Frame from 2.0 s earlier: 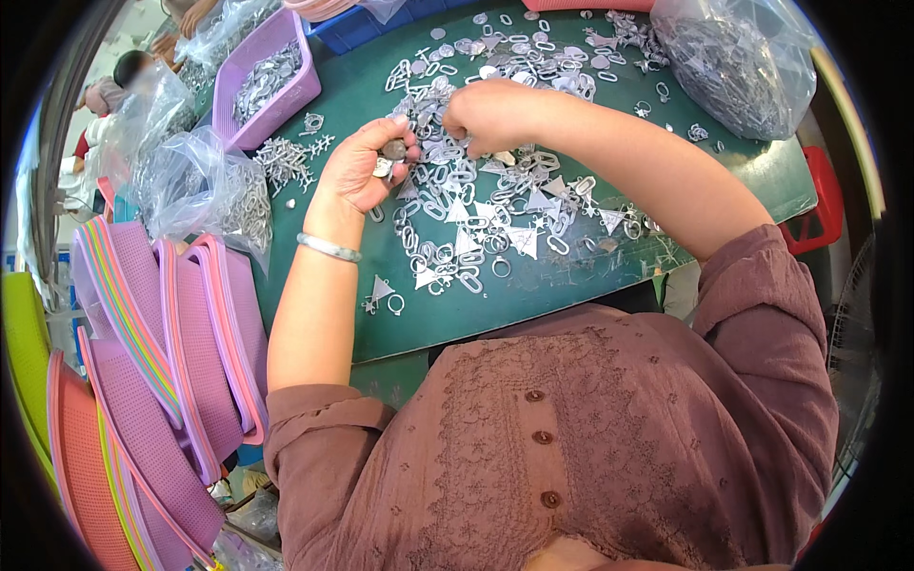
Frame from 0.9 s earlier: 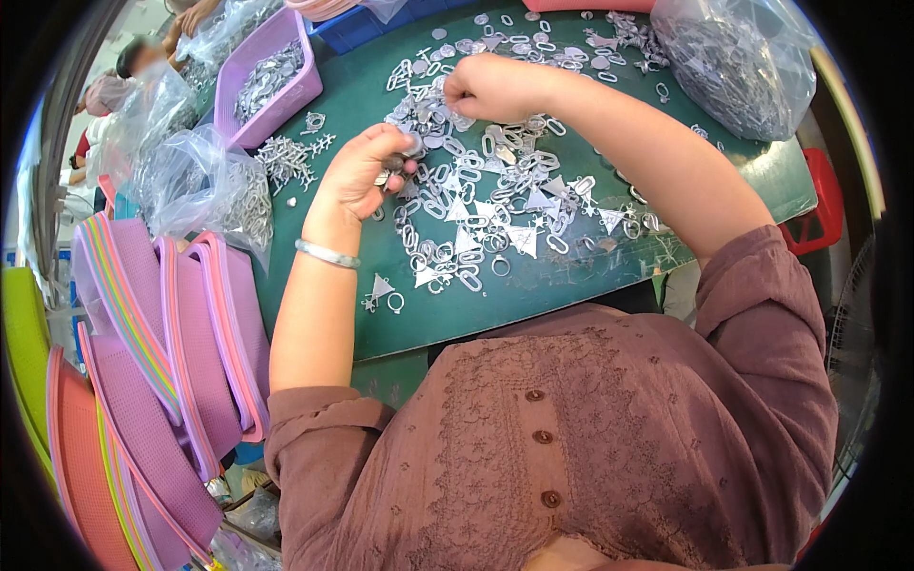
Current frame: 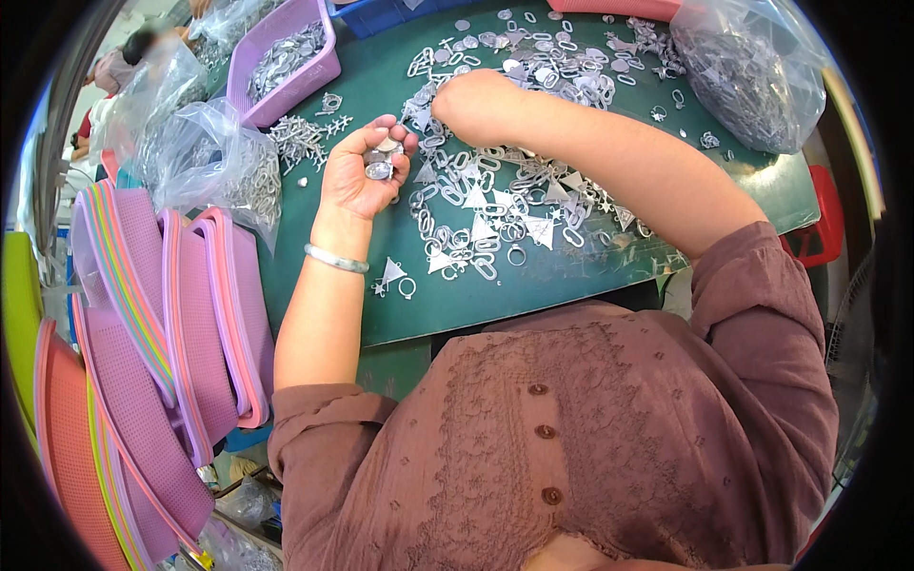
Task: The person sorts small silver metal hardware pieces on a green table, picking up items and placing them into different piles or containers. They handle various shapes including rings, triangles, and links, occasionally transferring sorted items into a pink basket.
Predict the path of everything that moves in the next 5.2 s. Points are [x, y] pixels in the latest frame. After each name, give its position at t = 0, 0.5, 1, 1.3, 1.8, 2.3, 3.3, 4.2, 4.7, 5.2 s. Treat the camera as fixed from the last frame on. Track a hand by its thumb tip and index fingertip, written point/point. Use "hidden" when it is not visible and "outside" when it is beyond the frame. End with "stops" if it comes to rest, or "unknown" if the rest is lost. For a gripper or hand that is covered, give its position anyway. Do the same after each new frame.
handful of round silver discs: [383, 158] [386, 157] [285, 101] [255, 74] [266, 63] outside hidden hidden hidden hidden
left hand: [379, 124]/[390, 121] [371, 117]/[398, 121] [276, 73]/[294, 72] [241, 61]/[269, 58] [243, 47]/[272, 43] outside [439, 2]/[438, 0] [452, 125]/[449, 121] [439, 141]/[436, 138] [463, 129]/[452, 120]
right hand: [465, 121]/[458, 119] [450, 83]/[433, 83] [483, 91]/[471, 94] [440, 84]/[413, 86] [445, 107]/[425, 107] [491, 100]/[463, 98] [495, 74]/[490, 70] [497, 102]/[494, 88] [509, 90]/[509, 85] [482, 62]/[480, 61]

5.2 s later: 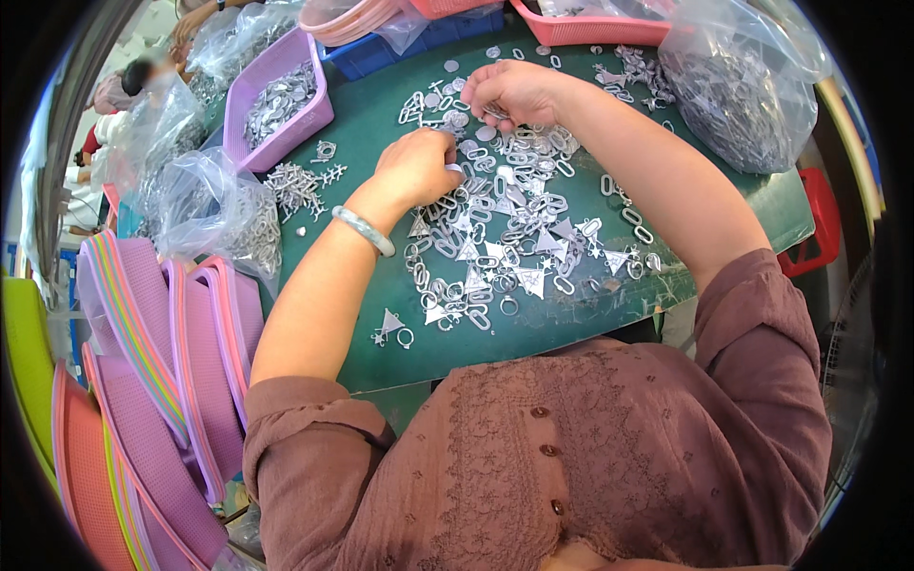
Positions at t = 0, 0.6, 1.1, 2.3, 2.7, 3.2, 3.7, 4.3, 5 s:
small bunch of silver discs: [494, 111] hidden hidden hidden hidden [591, 149] [610, 133] [614, 124] [619, 115]
left hand: [454, 176]/[444, 167] [453, 144]/[463, 136] [469, 162]/[463, 150] [508, 157]/[502, 150] [492, 171]/[474, 166] [525, 161]/[513, 147] [521, 129]/[516, 133] [582, 170]/[575, 152] [528, 93]/[543, 94]
right hand: [470, 108]/[469, 106] [493, 136]/[483, 124] [489, 130]/[494, 122] [605, 162]/[588, 149] [592, 166]/[582, 142] [589, 152]/[588, 151] [610, 131]/[596, 124] [612, 171]/[607, 162] [599, 103]/[591, 96]

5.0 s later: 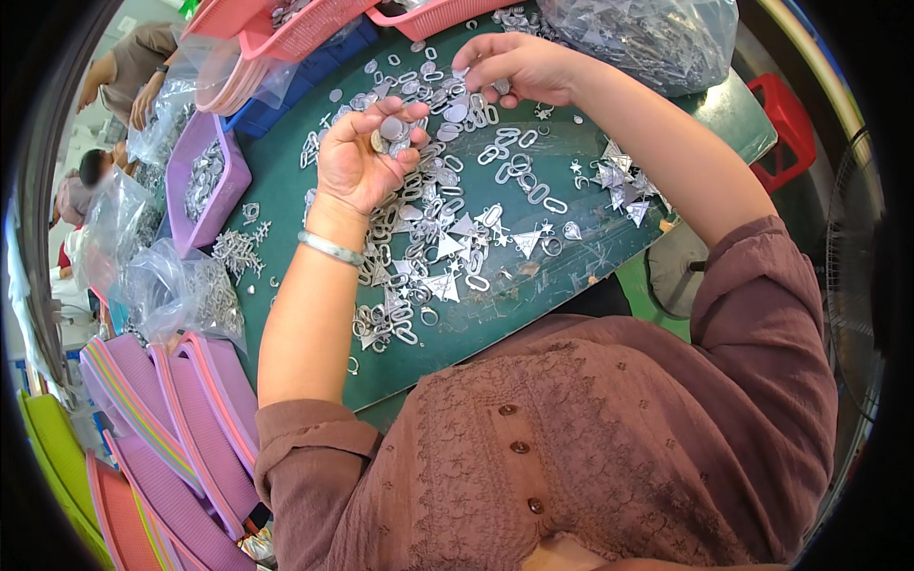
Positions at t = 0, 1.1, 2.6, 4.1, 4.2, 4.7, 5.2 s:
handful of round silver discs: [391, 136] [395, 152] hidden hidden hidden [343, 175] [350, 169]
small bunch of silver discs: [500, 87] hidden [468, 141] hidden hidden [453, 82] hidden
left hand: [385, 106]/[404, 100] [417, 135]/[411, 130] [412, 159]/[400, 151] [399, 175]/[396, 167] [400, 185]/[393, 173] [347, 160]/[349, 156] [312, 139]/[352, 125]
right hand: [473, 83]/[466, 78] [485, 111]/[479, 97] [447, 140]/[446, 132] [429, 140]/[426, 130] [434, 139]/[432, 127] [427, 68]/[419, 74] [304, 168]/[310, 161]

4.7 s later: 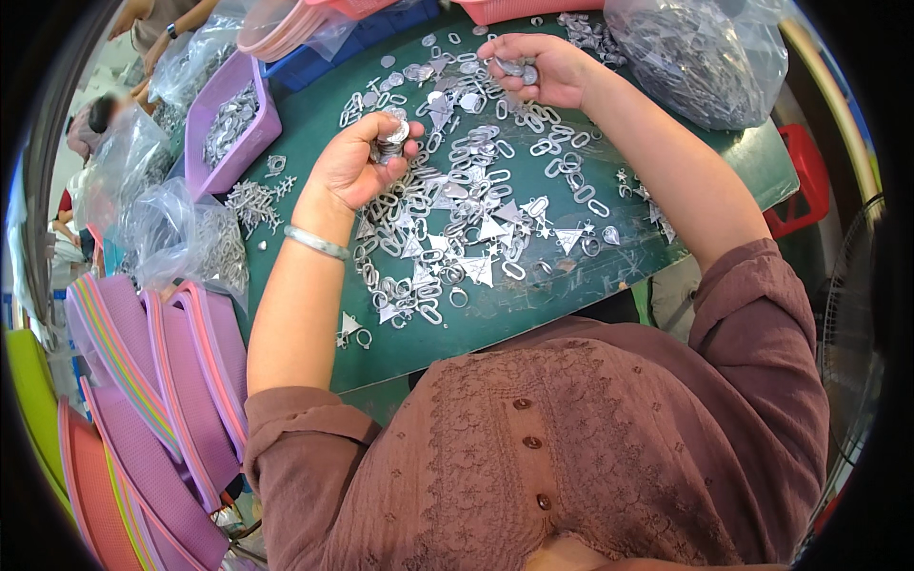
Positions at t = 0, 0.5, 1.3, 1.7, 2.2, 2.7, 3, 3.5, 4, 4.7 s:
handful of round silver discs: [390, 138] [395, 135] [392, 142] [399, 141] [411, 131] [400, 135] [409, 133] [383, 176] [382, 216] [394, 218]
left hand: [398, 124]/[399, 121] [362, 97]/[405, 92] [377, 105]/[403, 109] [393, 107]/[408, 109] [384, 96]/[423, 96] [381, 100]/[412, 104] [393, 95]/[422, 97] [374, 137]/[388, 136] [365, 181]/[379, 172] [377, 188]/[391, 177]
right hand: [496, 51]/[485, 56] [358, 121]/[360, 117] [425, 92]/[427, 88] [461, 82]/[440, 87] [409, 90]/[411, 92] [438, 78]/[435, 75] [443, 62]/[443, 61] [511, 116]/[512, 105] [484, 73]/[482, 71] [472, 80]/[464, 76]

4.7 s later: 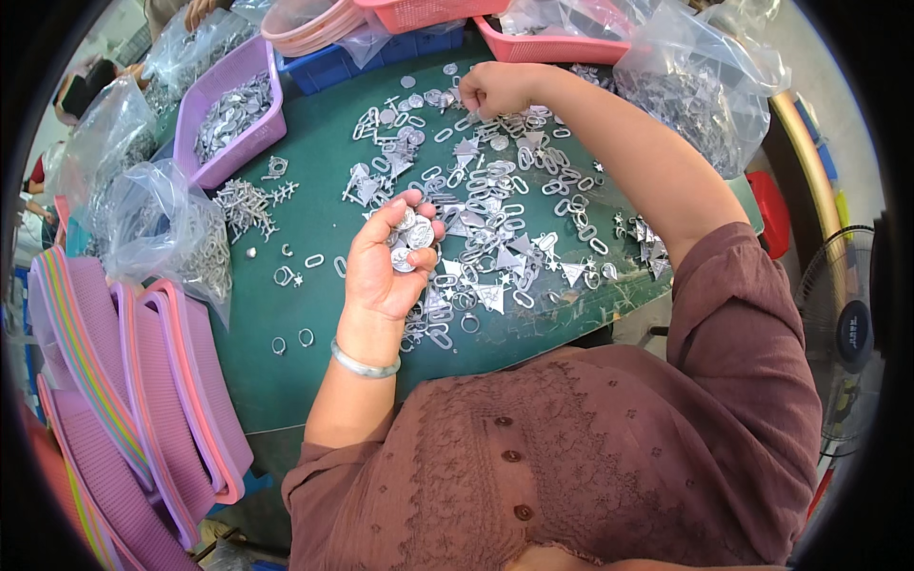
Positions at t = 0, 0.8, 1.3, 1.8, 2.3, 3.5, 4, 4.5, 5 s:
handful of round silver discs: [410, 238] [410, 243] [414, 238] [406, 232] [410, 234] [410, 234] outside hidden hidden
left hand: [397, 206]/[411, 197] [396, 212]/[408, 205] [401, 203]/[414, 196] [388, 196]/[416, 191] [387, 196]/[422, 191] [394, 197]/[414, 190] outside outside outside
right hand: [488, 115]/[479, 110] [507, 154]/[504, 138] [500, 153]/[503, 137] [498, 158]/[495, 147] [485, 156]/[498, 145] [482, 203]/[464, 191] [611, 220]/[595, 208] [607, 166]/[598, 152] [562, 124]/[555, 121]

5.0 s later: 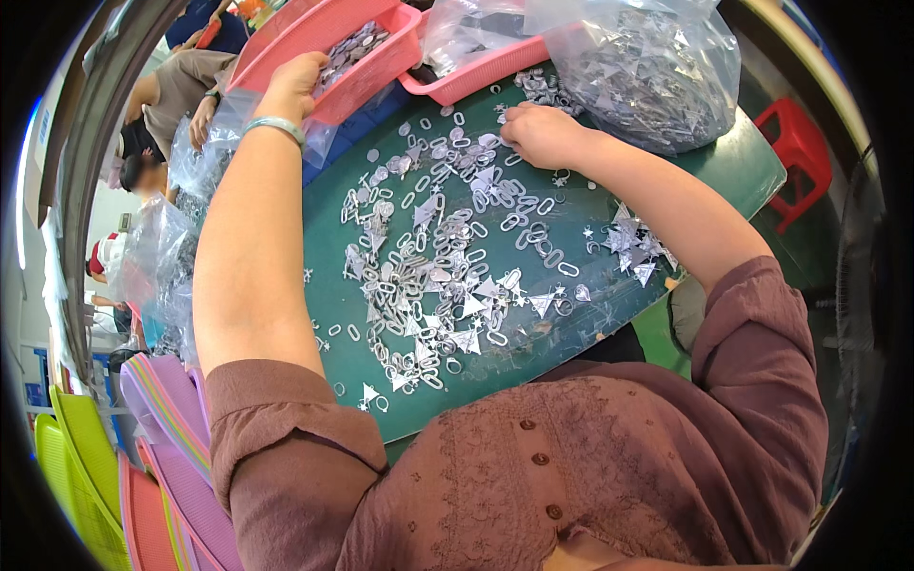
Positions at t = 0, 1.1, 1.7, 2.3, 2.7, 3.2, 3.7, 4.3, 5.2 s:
small bunch of silver discs: hidden hidden hidden hidden hidden [450, 121] hidden hidden [431, 123]
left hand: [327, 55]/[327, 57] [405, 139]/[402, 132] [403, 149]/[395, 145] [389, 174]/[373, 172] [398, 180]/[381, 181] [365, 158]/[369, 156] [384, 149]/[372, 153] [372, 153]/[374, 149] [379, 159]/[379, 160]
right hand: [523, 142]/[516, 142] [468, 125]/[463, 120] [489, 124]/[483, 124] [491, 135]/[491, 119] [471, 137]/[466, 128] [430, 103]/[432, 116] [452, 149]/[447, 142] [451, 159]/[447, 149] [404, 112]/[405, 117]

